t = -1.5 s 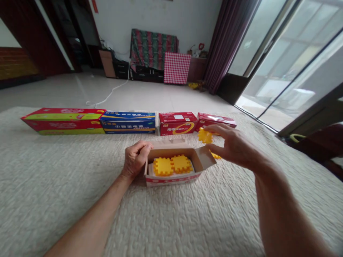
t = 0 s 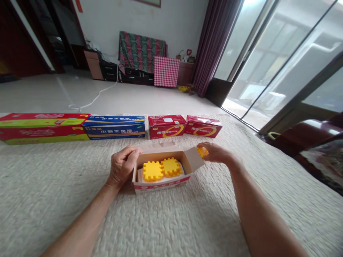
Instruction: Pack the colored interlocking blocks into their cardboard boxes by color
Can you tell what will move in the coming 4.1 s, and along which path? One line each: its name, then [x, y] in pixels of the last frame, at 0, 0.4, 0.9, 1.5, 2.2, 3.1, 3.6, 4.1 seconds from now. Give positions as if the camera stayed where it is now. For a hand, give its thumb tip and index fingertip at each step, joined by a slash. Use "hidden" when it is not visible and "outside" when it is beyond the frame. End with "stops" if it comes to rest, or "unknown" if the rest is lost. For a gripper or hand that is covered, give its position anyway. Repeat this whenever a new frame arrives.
yellow interlocking block: [203, 151] [206, 146] [176, 158] [173, 164] stops
yellow interlocking block: hidden [204, 155] hidden hidden [203, 152] [169, 152] [152, 167] [149, 170]
right hand: [206, 158]/[198, 152] [205, 150]/[200, 141] [178, 167]/[169, 152] [177, 169]/[167, 159] [206, 159]/[198, 149] [172, 158]/[165, 145] [155, 174]/[150, 161] [177, 164]/[172, 162]

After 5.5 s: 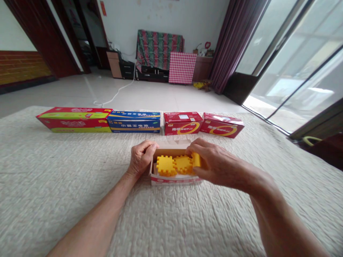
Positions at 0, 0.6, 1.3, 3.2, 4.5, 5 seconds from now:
red and white cardboard box: [175, 169] [175, 169] [175, 169] [155, 203] [155, 192] [151, 194]
yellow interlocking block: [196, 161] [184, 163] [183, 163] [162, 203] stops
left hand: [154, 145]/[158, 149] [154, 145]/[158, 149] [154, 145]/[158, 149] [122, 185]/[126, 168] [127, 186]/[124, 160] [123, 180]/[122, 160]
right hand: [197, 166]/[187, 159] [188, 163]/[176, 155] [189, 161]/[175, 151] [191, 190]/[183, 177] [184, 186]/[186, 161] [181, 189]/[178, 170]

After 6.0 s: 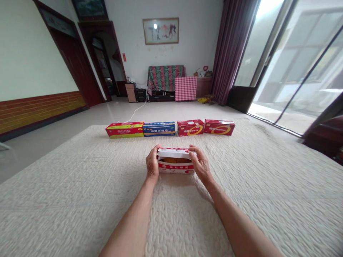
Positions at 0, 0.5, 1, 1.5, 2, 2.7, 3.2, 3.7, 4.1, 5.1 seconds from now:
left hand: [154, 149]/[160, 146] [161, 150]/[164, 148] [161, 151]/[163, 146] [161, 151]/[162, 146] [161, 153]/[162, 147] [164, 153]/[165, 150] stops
right hand: [191, 153]/[189, 151] [190, 156]/[188, 152] [190, 155]/[187, 152] [190, 154]/[187, 151] [189, 157]/[186, 153] [187, 156]/[186, 153] [189, 155]/[187, 153] [190, 155]/[186, 153] [191, 154]/[185, 152] [185, 160]/[184, 152]

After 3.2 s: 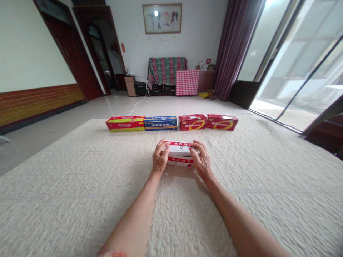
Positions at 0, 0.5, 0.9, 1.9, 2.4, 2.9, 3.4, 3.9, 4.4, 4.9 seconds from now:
left hand: [167, 147]/[170, 144] [170, 147]/[169, 146] [169, 146]/[167, 146] [167, 147]/[168, 144] [166, 148]/[164, 140] [166, 148]/[163, 140] [168, 150]/[167, 140] [167, 153]/[165, 139] [167, 154]/[165, 139] [166, 154]/[171, 140]
right hand: [192, 149]/[190, 147] [193, 149]/[189, 148] [194, 148]/[188, 146] [188, 154]/[187, 146] [189, 153]/[189, 144] [191, 150]/[188, 144] [189, 155]/[188, 141] [190, 157]/[188, 140] [191, 159]/[186, 142] [189, 158]/[184, 145]

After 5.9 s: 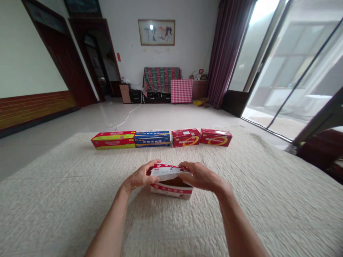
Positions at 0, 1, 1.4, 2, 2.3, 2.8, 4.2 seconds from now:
red and white cardboard box: [171, 181] [173, 175] [171, 173] [173, 176] [172, 175] [171, 175] [145, 167]
pile of yellow interlocking blocks: hidden [171, 175] [171, 175] [171, 175] [171, 175] [171, 175] [142, 170]
left hand: [158, 179]/[161, 162] [157, 160]/[157, 157] [155, 160]/[155, 159] [164, 169]/[159, 160] [151, 163]/[153, 159] [151, 166]/[154, 161] [127, 166]/[128, 158]
right hand: [182, 174]/[178, 172] [190, 152]/[193, 149] [178, 173]/[177, 167] [197, 166]/[194, 165] [189, 170]/[192, 170] [192, 172]/[186, 159] [160, 169]/[160, 159]

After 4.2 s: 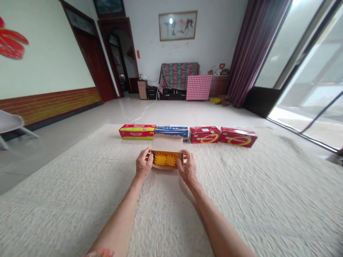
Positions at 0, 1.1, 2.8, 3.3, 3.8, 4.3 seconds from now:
red and white cardboard box: [167, 157] [167, 158] [177, 149] [215, 171] [220, 172] [221, 172]
pile of yellow interlocking blocks: [166, 159] [167, 162] [168, 173] stops
left hand: [151, 155]/[152, 148] [152, 150]/[153, 155] [163, 146]/[163, 142] [194, 168]/[195, 161] [201, 168]/[201, 161] [202, 168]/[203, 161]
right hand: [180, 161]/[181, 152] [181, 154]/[180, 153] [192, 140]/[192, 149] [236, 157]/[240, 172] [241, 168]/[241, 168] [222, 187]/[223, 186]

